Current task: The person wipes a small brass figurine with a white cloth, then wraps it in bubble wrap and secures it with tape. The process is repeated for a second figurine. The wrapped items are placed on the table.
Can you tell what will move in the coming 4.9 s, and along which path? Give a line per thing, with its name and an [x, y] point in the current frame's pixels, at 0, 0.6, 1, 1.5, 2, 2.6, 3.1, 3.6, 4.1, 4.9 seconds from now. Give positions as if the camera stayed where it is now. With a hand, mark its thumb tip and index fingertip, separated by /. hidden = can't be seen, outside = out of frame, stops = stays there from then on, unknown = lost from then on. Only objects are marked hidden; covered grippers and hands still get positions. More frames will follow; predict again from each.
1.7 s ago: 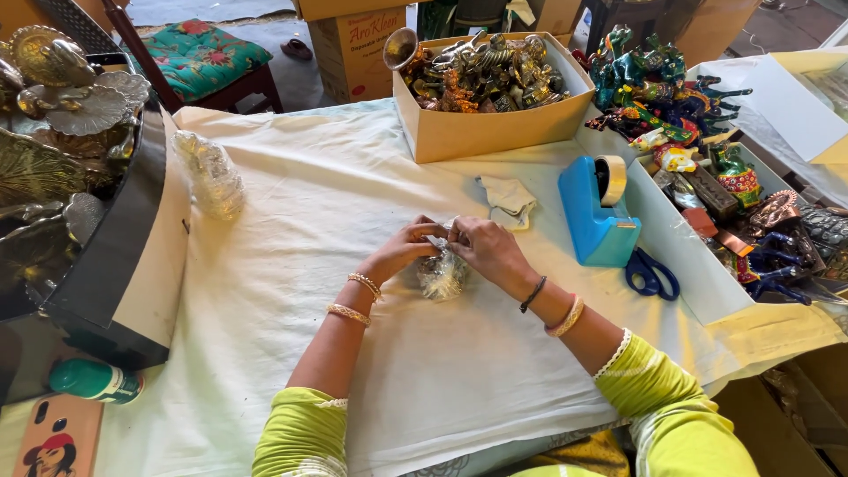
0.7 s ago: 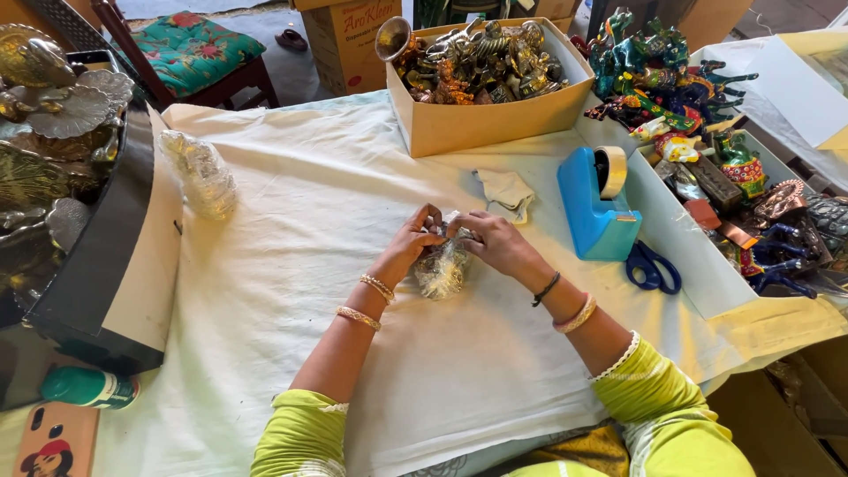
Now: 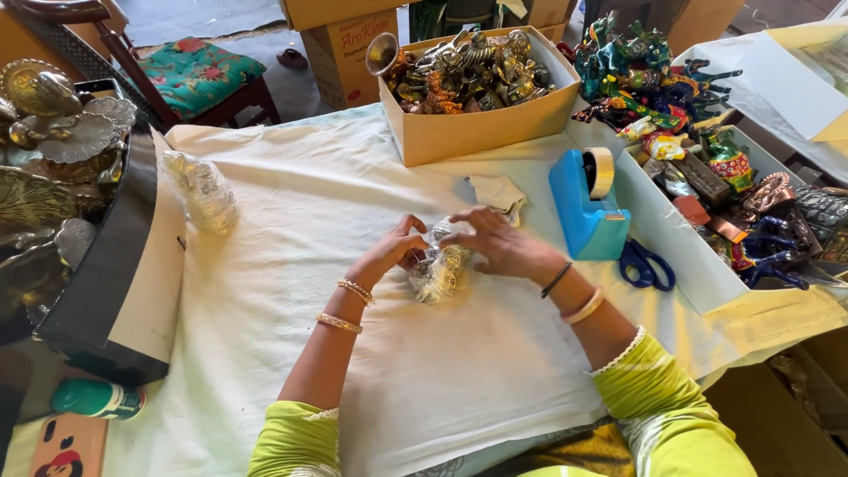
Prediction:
plastic-wrapped brass figurine: [436, 269] [451, 235] [450, 233] [461, 231] [460, 224] [474, 212] [463, 238] [473, 223] [461, 242] [447, 253]
left hand: [425, 241]/[424, 232] [414, 222]/[438, 209] [447, 251]/[441, 202] [464, 257]/[441, 207] [449, 245]/[426, 203] [423, 247]/[420, 251] [437, 262]/[438, 200] [446, 266]/[459, 238] [441, 253]/[450, 258] [420, 263]/[431, 252]
right hand: [471, 271]/[442, 243] [459, 261]/[452, 220] [461, 257]/[453, 228] [473, 262]/[461, 241] [469, 230]/[464, 208] [487, 214]/[484, 193] [477, 241]/[466, 209] [486, 224]/[473, 198] [477, 242]/[462, 214] [460, 274]/[442, 248]

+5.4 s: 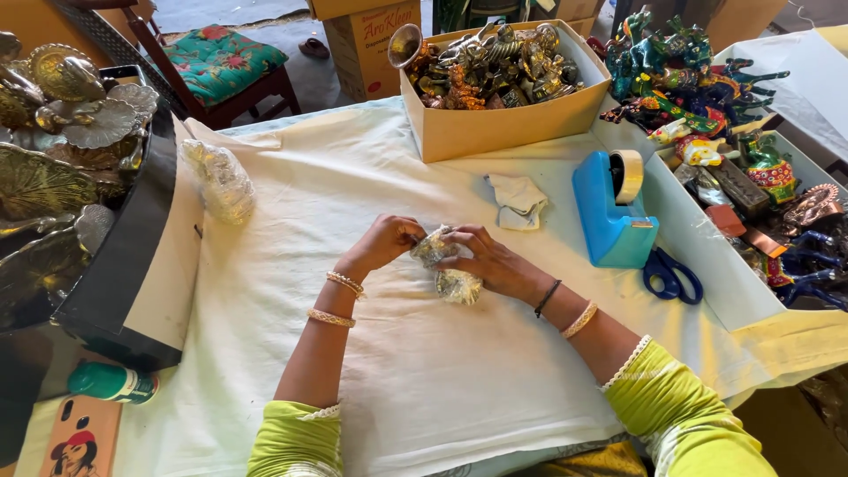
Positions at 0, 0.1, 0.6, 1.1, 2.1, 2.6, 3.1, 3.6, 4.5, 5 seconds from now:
left hand: [418, 245]/[427, 238] [418, 246]/[427, 240] [421, 244]/[426, 233] [422, 238]/[430, 235] [430, 231]/[434, 237] [436, 241]/[428, 226] [437, 241]/[429, 214] [441, 239]/[433, 227] [442, 241]/[445, 236] [440, 242]/[444, 238]
right hand: [464, 271]/[434, 266] [470, 271]/[434, 268] [483, 292]/[438, 263] [444, 231]/[441, 226] [439, 232]/[438, 225] [436, 232]/[433, 222] [444, 248]/[434, 227] [444, 247]/[443, 236] [573, 173]/[577, 166] [662, 202]/[662, 204]

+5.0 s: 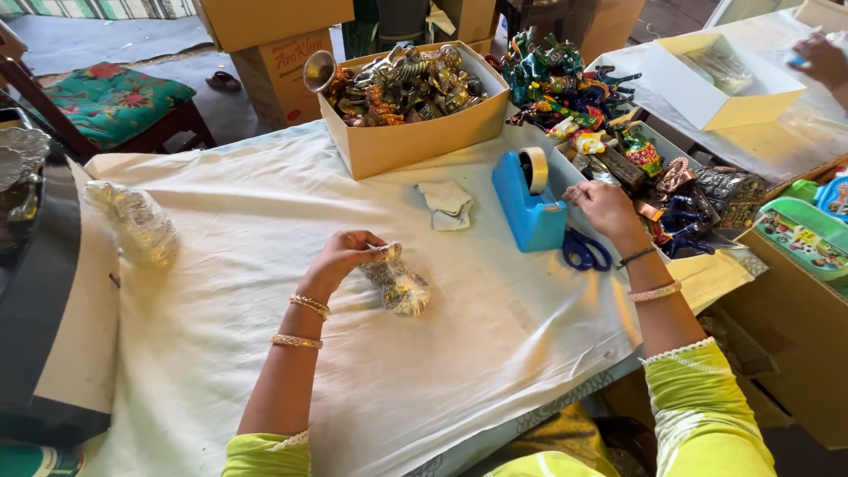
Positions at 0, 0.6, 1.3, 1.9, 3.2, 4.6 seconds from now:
plastic-wrapped brass figurine: [396, 281] [394, 279] [397, 277] [397, 281] [395, 278] [386, 254]
strip of clear tape: [556, 203] [545, 198] [556, 210] [519, 253] hidden hidden
left hand: [383, 252]/[386, 248] [382, 251]/[385, 246] [386, 249]/[386, 248] [384, 253]/[386, 248] [386, 250]/[369, 248] [367, 232]/[366, 234]
right hand: [570, 191]/[570, 193] [550, 197]/[554, 198] [562, 210]/[576, 201] [527, 248]/[527, 247] [383, 246]/[381, 248] [400, 218]/[390, 228]

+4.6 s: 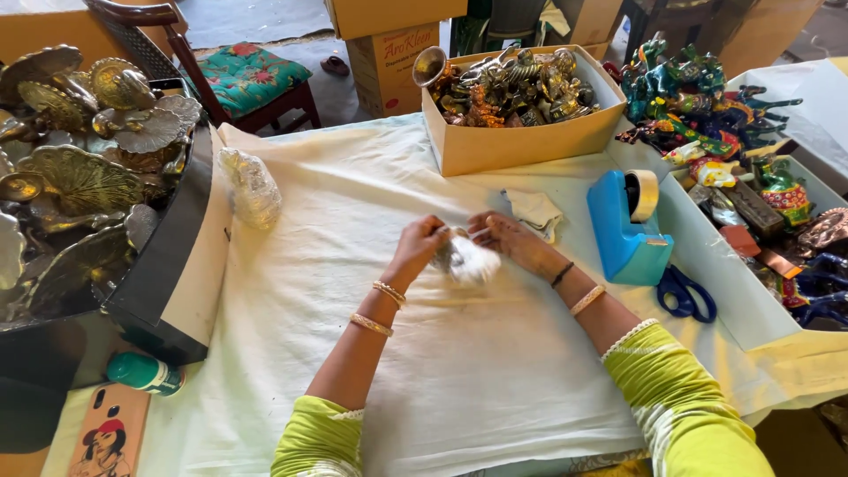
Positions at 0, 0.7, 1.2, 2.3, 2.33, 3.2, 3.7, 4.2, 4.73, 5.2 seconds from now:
plastic-wrapped brass figurine: [465, 258] [330, 215] [259, 231] [251, 229] [252, 227] [251, 226] [245, 228] [253, 230] stops
left hand: [450, 234]/[449, 235] [315, 220]/[318, 218] [244, 236]/[247, 234] [282, 252]/[230, 236] [281, 251]/[229, 236] [271, 249]/[234, 237] [274, 253]/[228, 246] [357, 333]/[313, 306] [477, 218]/[473, 211] [533, 97]/[529, 82]
right hand: [486, 226]/[474, 234] [486, 224]/[475, 228] [481, 230]/[473, 233] [475, 230]/[469, 233] [475, 230]/[469, 233] [477, 233]/[472, 237] [474, 234]/[468, 238] [477, 234]/[475, 233] [504, 217]/[504, 207] [507, 224]/[508, 214]

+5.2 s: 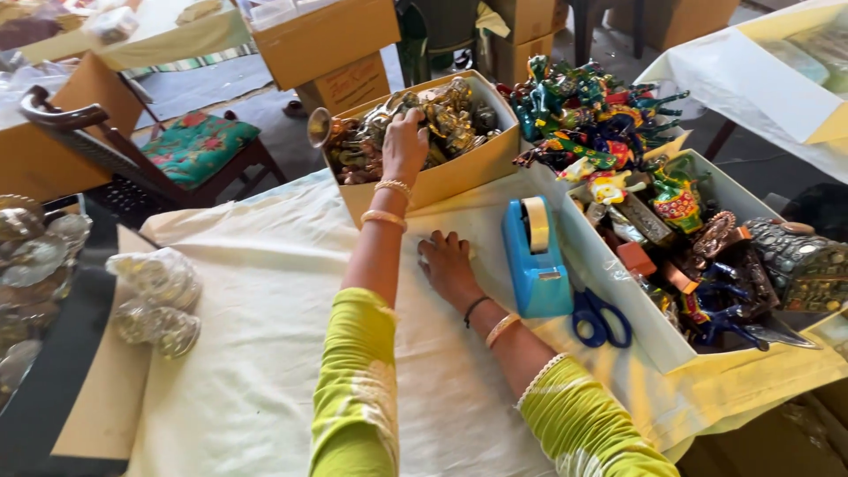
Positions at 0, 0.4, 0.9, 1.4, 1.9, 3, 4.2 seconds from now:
brass deity figurine: [450, 117] [450, 117] [449, 100] [447, 107] [438, 102] [341, 291] [330, 279]
small white cloth: [445, 253] hidden hidden hidden hidden [351, 262] [375, 287]
left hand: [425, 129]/[418, 114] [463, 132]/[425, 104] [468, 128]/[430, 109] [463, 131]/[430, 103] [449, 123]/[419, 87] [371, 299]/[340, 263] [345, 285]/[330, 261]
right hand: [422, 263]/[422, 252] [422, 267]/[427, 250] [426, 267]/[432, 247] [417, 264]/[423, 246] [416, 258]/[415, 240] [360, 293]/[335, 262] [377, 264]/[359, 252]

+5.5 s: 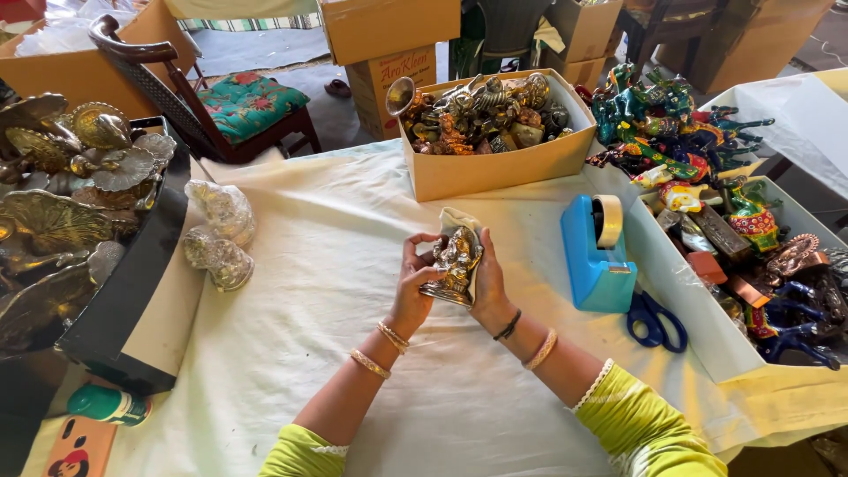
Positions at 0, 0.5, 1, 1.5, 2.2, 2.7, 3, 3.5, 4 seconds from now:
brass deity figurine: [454, 264] [424, 242] [433, 247] [435, 259] [421, 242] [428, 251] [422, 249] [413, 242] [421, 244]
small white cloth: [461, 224] [449, 268] [472, 228] [444, 242] [446, 260] [439, 229] [462, 232] [441, 292] [441, 279]
left hand: [437, 271]/[431, 236] [425, 250]/[395, 212] [436, 255]/[403, 209] [406, 239]/[431, 225] [391, 231]/[417, 217] [392, 229]/[420, 222] [388, 227]/[420, 220] [377, 224]/[400, 212] [425, 246]/[397, 215]
right hand: [485, 228]/[446, 231] [469, 246]/[447, 240] [476, 222]/[468, 225] [446, 266]/[443, 250] [425, 295]/[417, 277] [459, 247]/[443, 229] [469, 236]/[458, 232] [446, 246]/[432, 239] [427, 272]/[435, 237]

